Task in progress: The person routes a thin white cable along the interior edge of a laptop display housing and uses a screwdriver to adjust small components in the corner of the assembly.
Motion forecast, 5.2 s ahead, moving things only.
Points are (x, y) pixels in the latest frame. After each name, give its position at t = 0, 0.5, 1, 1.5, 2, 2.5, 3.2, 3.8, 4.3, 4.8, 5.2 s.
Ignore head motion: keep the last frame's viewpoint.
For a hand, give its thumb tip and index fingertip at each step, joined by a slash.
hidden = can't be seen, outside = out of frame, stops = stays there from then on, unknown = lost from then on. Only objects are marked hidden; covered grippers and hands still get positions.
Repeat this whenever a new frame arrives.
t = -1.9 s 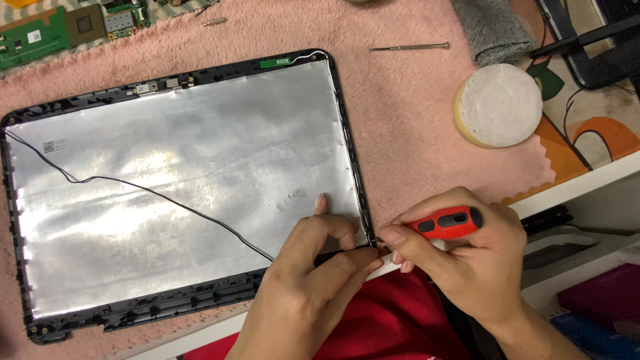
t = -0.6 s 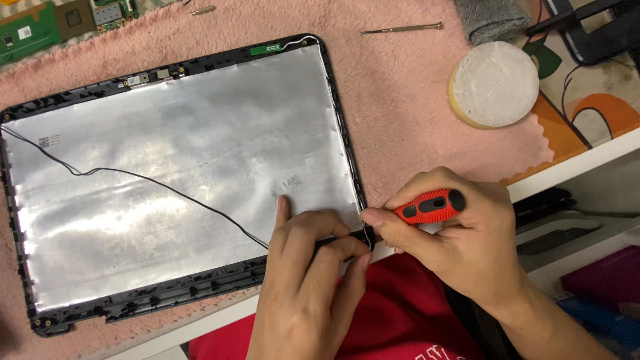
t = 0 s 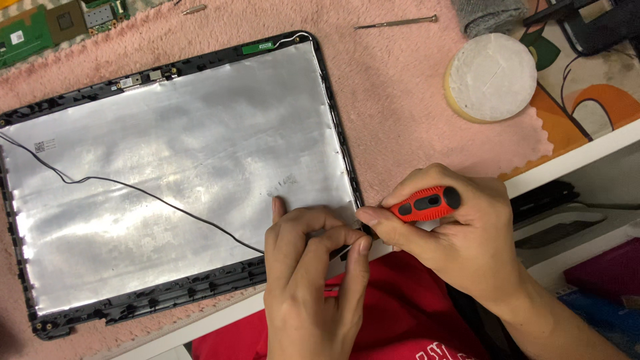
red and black screwdriver: (422, 205) (422, 204) (430, 200) (429, 204) (436, 219) (436, 219) (434, 221) (431, 220) (428, 219) (427, 219) (430, 206)
thin white cable: (362, 232) (366, 241) (368, 241) (366, 241) (366, 242) (361, 244) (362, 246) (367, 242) (364, 238) (362, 244) (356, 242)
left hand: (360, 239)/(359, 237) (354, 246)/(356, 254) (351, 240)/(352, 248) (352, 243)/(350, 248) (349, 242)/(347, 248) (350, 244)/(346, 250) (348, 252)/(347, 261) (342, 247)/(349, 257) (346, 246)/(343, 259) (344, 237)/(332, 237) (334, 236)/(326, 219)
right hand: (361, 214)/(392, 212) (362, 214)/(395, 210) (372, 207)/(395, 209) (371, 211)/(397, 219) (373, 221)/(399, 225) (374, 218)/(397, 222) (370, 223)/(400, 224) (365, 226)/(399, 223) (365, 228)/(398, 227) (365, 226)/(404, 227) (372, 213)/(390, 212)

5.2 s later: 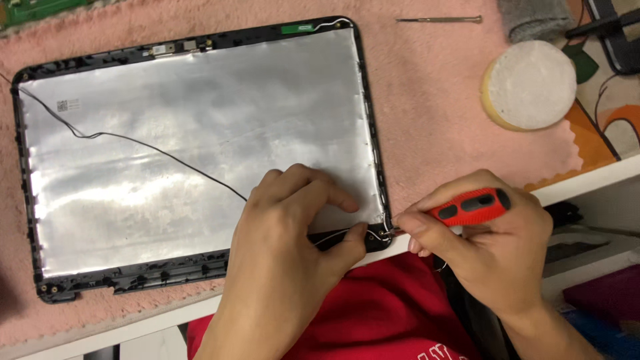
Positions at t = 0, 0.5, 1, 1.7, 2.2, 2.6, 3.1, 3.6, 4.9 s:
red and black screwdriver: (462, 209) (444, 219) (433, 232) (431, 232) (433, 232) (426, 234) (424, 230) (482, 210) (414, 249)
foil-lined laptop display housing: (202, 160) (177, 152) (174, 155) (172, 176) (174, 177) (178, 176) (195, 167) (199, 171) (197, 172)
thin white cable: (381, 238) (347, 222) (343, 222) (349, 246) (351, 248) (353, 246) (359, 244) (376, 244) (367, 241)
left hand: (359, 229)/(353, 211) (328, 220)/(332, 223) (334, 221)/(333, 220) (336, 232)/(337, 227) (337, 235)/(337, 227) (338, 253)/(342, 241) (344, 258)/(347, 244) (344, 255)/(345, 249) (329, 263)/(329, 246)
right hand: (401, 211)/(419, 211) (395, 216)/(401, 212) (389, 230)/(400, 223) (383, 231)/(394, 221) (387, 231)/(399, 224) (375, 237)/(387, 228) (375, 236)/(388, 229) (431, 209)/(426, 196) (417, 246)/(378, 227)

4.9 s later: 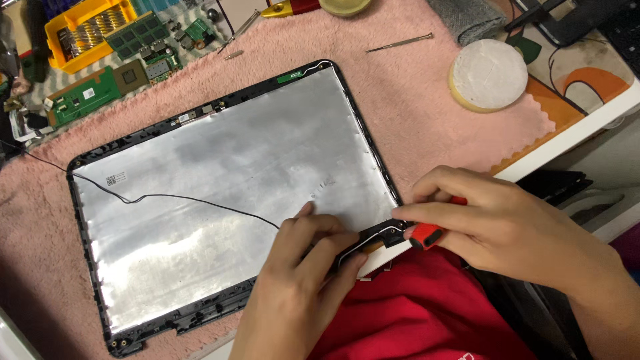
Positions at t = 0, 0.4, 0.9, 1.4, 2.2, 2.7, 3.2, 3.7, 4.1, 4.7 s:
red and black screwdriver: (432, 229) (424, 256) (398, 271) (395, 264) (410, 238) (380, 197) (329, 217) (395, 215) (421, 210) (408, 219)
thin white cable: (390, 228) (364, 240) (339, 262) (336, 261) (354, 226) (366, 248) stops
thin black cable with green antenna board: (205, 203) (205, 203) (205, 203) (205, 203) (205, 203) (205, 203) (211, 213) (218, 203) (221, 203) (203, 203)
left hand: (363, 254)/(358, 240) (316, 278)/(291, 291) (318, 313)/(314, 306) (146, 303)/(118, 275) (140, 292)/(110, 264) (122, 227)/(128, 234) (141, 197)/(143, 210) (156, 188)/(119, 203) (147, 199)/(140, 201) (94, 160)/(67, 176)
right hand: (434, 227)/(396, 218) (392, 249)/(383, 237) (371, 263)/(355, 250) (368, 265)/(357, 243) (400, 240)/(384, 212) (354, 213)/(347, 204) (304, 240)/(314, 231) (358, 235)/(357, 229) (378, 228)/(378, 227) (371, 240)/(368, 231)

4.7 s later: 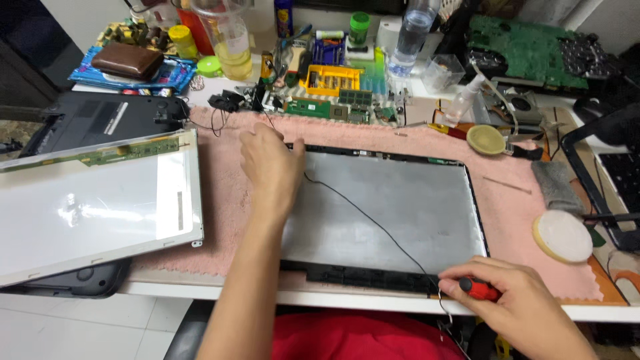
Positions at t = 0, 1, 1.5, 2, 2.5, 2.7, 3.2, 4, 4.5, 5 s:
red and black screwdriver: (480, 289) (497, 266) (412, 180) (328, 145) (325, 141) (332, 141) (330, 151) stops
thin black cable with green antenna board: (345, 198) (251, 221) (266, 164) (268, 148) (277, 127) (282, 128) (274, 142) (274, 138) (283, 129) (280, 140)
left hand: (297, 140)/(277, 138) (291, 162)/(289, 183) (269, 166)/(265, 156) (267, 162)/(271, 180) (272, 148)/(273, 124) (275, 155)/(278, 134) (269, 155)/(273, 150) (269, 154)/(276, 146) (271, 157)/(281, 141) (279, 169)/(282, 151)
right hand: (444, 289)/(440, 285) (455, 257)/(451, 251) (383, 184)/(382, 180) (302, 149)/(302, 134) (302, 139)/(301, 135) (314, 136)/(309, 130) (313, 145)/(306, 139) stops

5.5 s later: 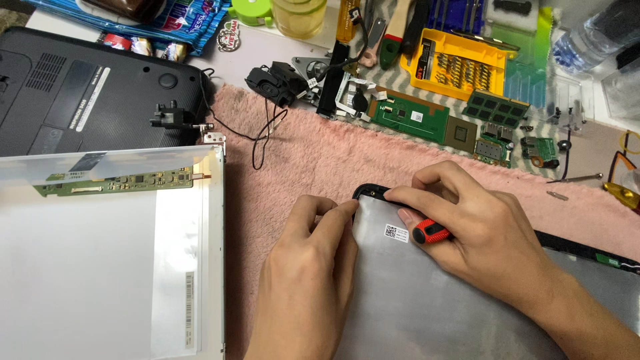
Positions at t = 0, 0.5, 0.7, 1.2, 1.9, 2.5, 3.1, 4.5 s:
red and black screwdriver: (432, 231) (427, 234) (426, 234) (423, 226) (414, 219) (413, 222) (458, 219) (467, 209)
thin black cable with green antenna board: (358, 196) (359, 194) (358, 194) (357, 195) (359, 202) (353, 209) stops
left hand: (352, 237)/(357, 205) (339, 241)/(356, 200) (338, 243)/(355, 201) (341, 243)/(355, 200) (360, 233)/(362, 219) (345, 221)/(345, 215) (345, 225)/(345, 222) (361, 231)/(361, 222)
right hand: (406, 218)/(387, 194) (413, 220)/(384, 195) (417, 225)/(385, 195) (418, 231)/(377, 188) (408, 222)/(373, 189) (417, 226)/(374, 188) (438, 222)/(406, 204) (425, 179)/(421, 191)

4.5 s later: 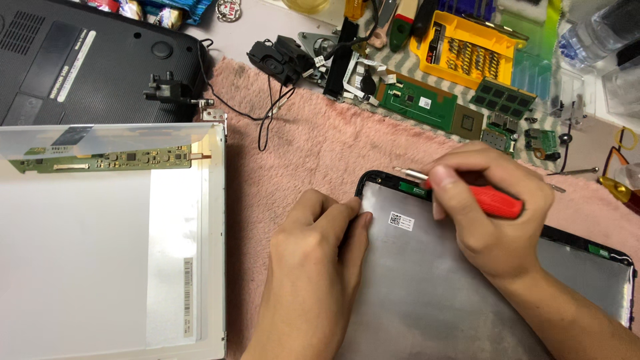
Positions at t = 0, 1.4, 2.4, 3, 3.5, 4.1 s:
red and black screwdriver: (478, 197) (444, 210) (425, 221) (414, 198) (394, 198) (393, 199)
thin black cable with green antenna board: (359, 198) (358, 211) (351, 225) stops
left hand: (368, 217)/(367, 208) (364, 237)/(365, 230) (353, 253)/(337, 271) (350, 252)/(337, 271) (345, 249)/(335, 267) (340, 254)/(334, 269)
right hand: (436, 166)/(431, 178) (391, 214)/(392, 187) (388, 229)/(382, 213) (382, 213)/(375, 203) (361, 223)/(353, 211) (372, 225)/(366, 203)

